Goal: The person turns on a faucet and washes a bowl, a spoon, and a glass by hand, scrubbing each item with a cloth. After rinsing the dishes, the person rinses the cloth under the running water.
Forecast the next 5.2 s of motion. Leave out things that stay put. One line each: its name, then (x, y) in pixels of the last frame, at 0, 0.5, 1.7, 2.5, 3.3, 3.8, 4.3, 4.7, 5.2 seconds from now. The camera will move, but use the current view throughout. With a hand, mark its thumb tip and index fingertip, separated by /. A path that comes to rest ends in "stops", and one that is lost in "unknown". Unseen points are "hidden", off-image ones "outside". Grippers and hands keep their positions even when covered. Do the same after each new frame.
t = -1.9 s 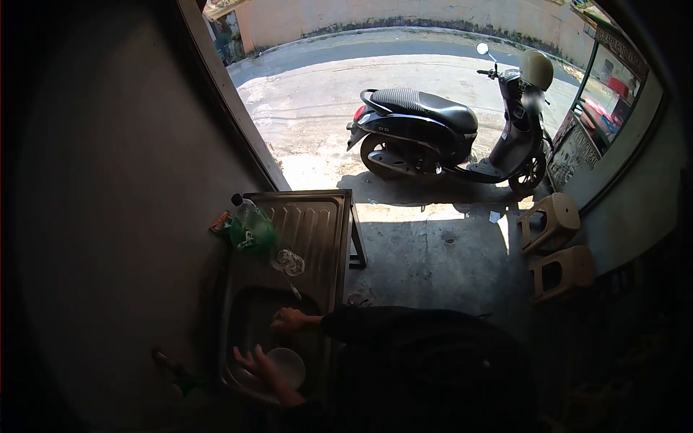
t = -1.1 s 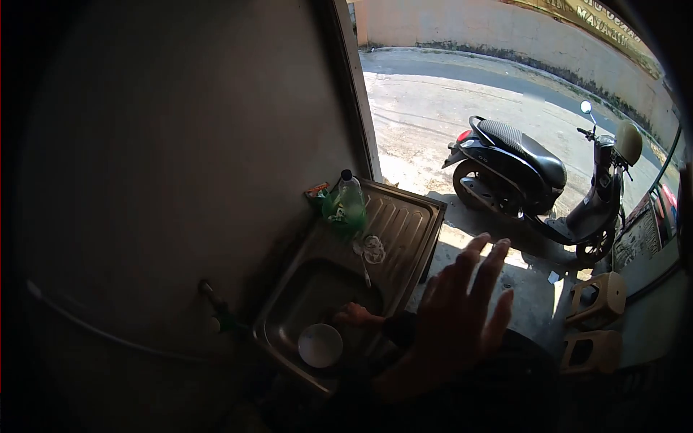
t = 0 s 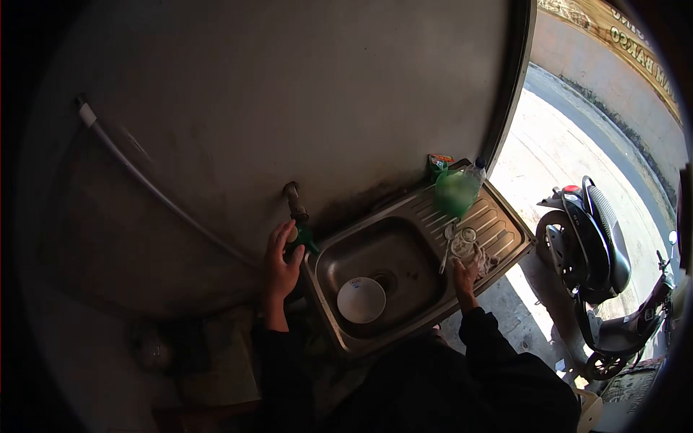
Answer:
white bowl: (361, 300) (361, 300) (361, 300) (365, 301) (356, 292) (342, 292) (353, 267) (350, 270) (344, 270)
left hand: (299, 247)/(288, 222) (304, 238)/(288, 225) (341, 270)/(345, 268) (350, 300)/(338, 293) (345, 292)/(339, 292) (328, 305)/(330, 301) (339, 268)/(333, 265) (339, 260)/(343, 259) (333, 265)/(337, 266)
right hand: (456, 260)/(476, 245) (336, 263)/(333, 257) (333, 269)/(332, 267) (380, 297)/(376, 292) (336, 284)/(332, 279) (318, 266)/(318, 268) (354, 298)/(349, 288) (348, 284)/(354, 280) (346, 293)/(343, 284)

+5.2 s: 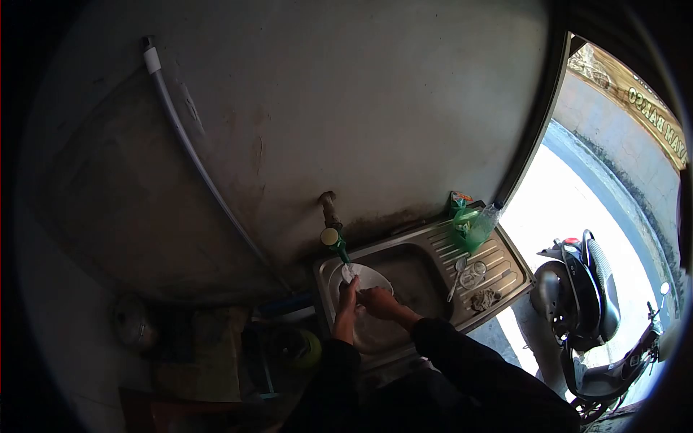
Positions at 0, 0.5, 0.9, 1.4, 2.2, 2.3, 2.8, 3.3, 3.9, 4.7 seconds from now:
white bowl: (361, 284) (366, 280) (360, 284) (379, 282) (375, 289) (377, 285) (365, 282) (361, 286) stops
left hand: (354, 277)/(355, 279) (348, 283)/(347, 279) (339, 293)/(348, 285) (359, 287)/(370, 283) (358, 287)/(355, 286) (359, 278)/(356, 279) (347, 278)/(358, 279) (336, 289)/(348, 284) (342, 298)/(352, 290) (349, 301)/(352, 298)
right hand: (361, 305)/(359, 297) (351, 307)/(346, 284) (378, 298)/(374, 287) (392, 295)/(386, 289) (377, 324)/(372, 311) (371, 318)/(367, 306) (364, 294)/(364, 295) (360, 307)/(358, 304) (342, 274)/(345, 287) (382, 298)/(380, 276)

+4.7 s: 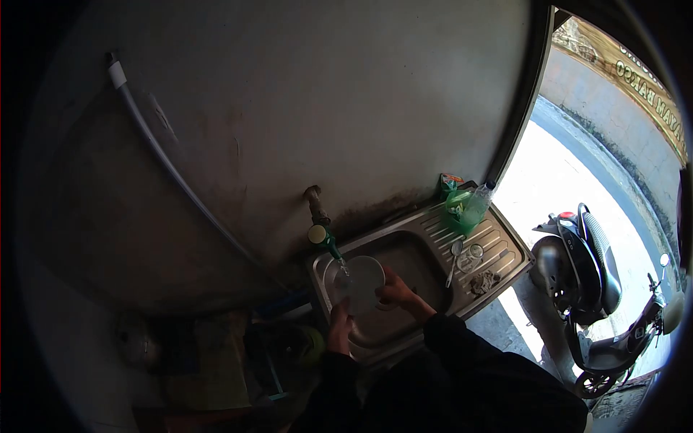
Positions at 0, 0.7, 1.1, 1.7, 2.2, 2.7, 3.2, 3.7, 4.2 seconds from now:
white bowl: (358, 284) (358, 296) (356, 293) (375, 266) (372, 271) (352, 283) (375, 286) (392, 272) (364, 295)
left hand: (345, 296)/(348, 292) (351, 291)/(332, 282) (331, 295)/(339, 294) (340, 269)/(351, 260) (354, 267)/(344, 259) (330, 283)/(330, 278) (349, 291)/(360, 292) (349, 298)/(326, 288) (310, 319)/(284, 319)
right hand: (378, 292)/(374, 269) (352, 273)/(355, 270) (339, 274)/(346, 286) (379, 301)/(371, 285) (370, 303)/(359, 285) (358, 277)/(355, 265) (380, 290)/(375, 284) (379, 294)/(373, 295) (332, 286)/(333, 286)

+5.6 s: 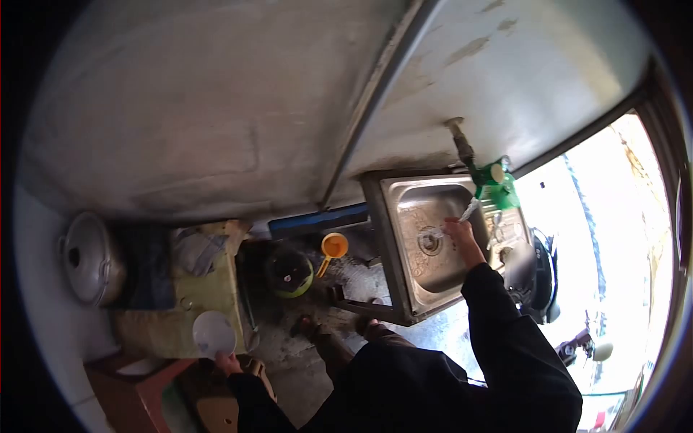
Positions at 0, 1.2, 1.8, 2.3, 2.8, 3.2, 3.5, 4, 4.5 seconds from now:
clear drinking glass: (506, 234) (507, 230) (450, 231) (429, 230) (429, 233) (432, 221) (433, 238) (426, 226) (430, 230)
left hand: (231, 351)/(220, 349) (322, 372)/(315, 370) (354, 384)/(350, 383) (350, 393)/(347, 390) (341, 379)/(338, 376) (341, 383)/(332, 379) (345, 383)/(337, 380) (324, 372)/(315, 368) (337, 377)/(327, 373)
right hand: (449, 222)/(447, 220) (509, 232)/(517, 223) (460, 242)/(462, 220) (436, 243)/(437, 224) (440, 241)/(438, 233) (455, 226)/(441, 224) (446, 229)/(440, 228) stops

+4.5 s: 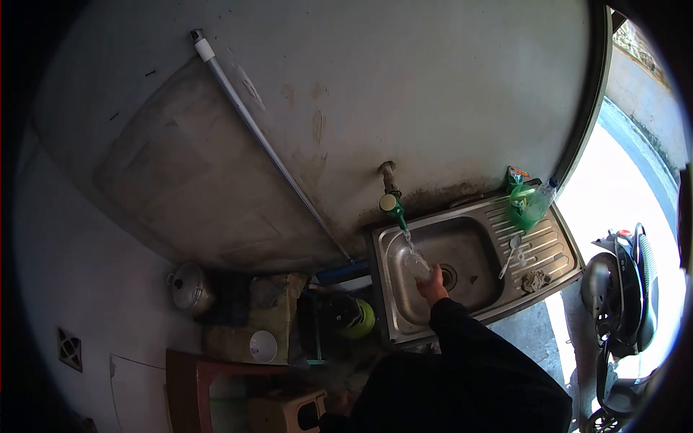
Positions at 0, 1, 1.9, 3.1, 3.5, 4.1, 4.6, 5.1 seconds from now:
left hand: (350, 397)/(346, 393) (354, 396)/(351, 395) (354, 393)/(349, 392) (357, 407)/(361, 405) (330, 411)/(338, 416) (346, 362)/(349, 357) (420, 265)/(410, 258) (406, 263)/(411, 260)
right hand: (430, 259)/(422, 261) (433, 273)/(421, 274) (437, 273)/(429, 276) (434, 260)/(422, 261) (439, 271)/(427, 273) (438, 273)/(426, 277) (430, 259)/(418, 262) (419, 252)/(425, 248)

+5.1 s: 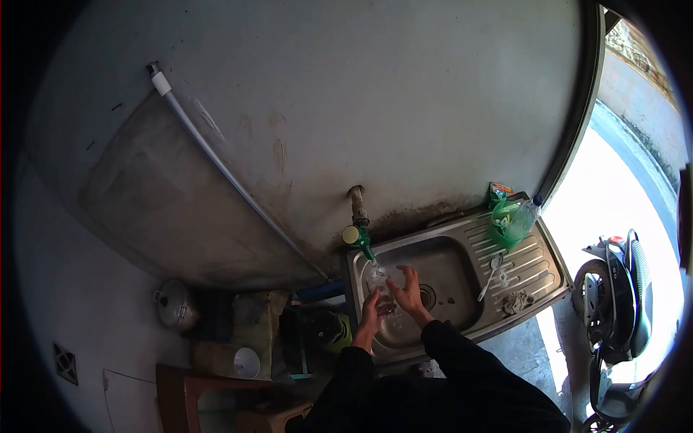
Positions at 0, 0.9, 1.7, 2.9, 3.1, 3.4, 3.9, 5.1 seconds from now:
clear drinking glass: (381, 290) (381, 283) (381, 287) (349, 303) (317, 318) (273, 371) (247, 399) hidden
metal spoon: (491, 276) (495, 262) (491, 261) (381, 282) (385, 281) (392, 282) (396, 267) (379, 259)
left hand: (376, 290)/(383, 286) (397, 294)/(385, 280) (391, 305)/(378, 286) (352, 318)/(329, 295) (330, 330)/(314, 321) (268, 365)/(271, 362) (261, 400)/(258, 396) (292, 424)/(293, 421)
right hand: (389, 280)/(396, 274) (475, 272)/(482, 263) (488, 276)/(497, 262) (379, 288)/(378, 282) (384, 278)/(382, 279) (388, 285)/(388, 288) (395, 270)/(394, 275) (363, 264)/(367, 261)

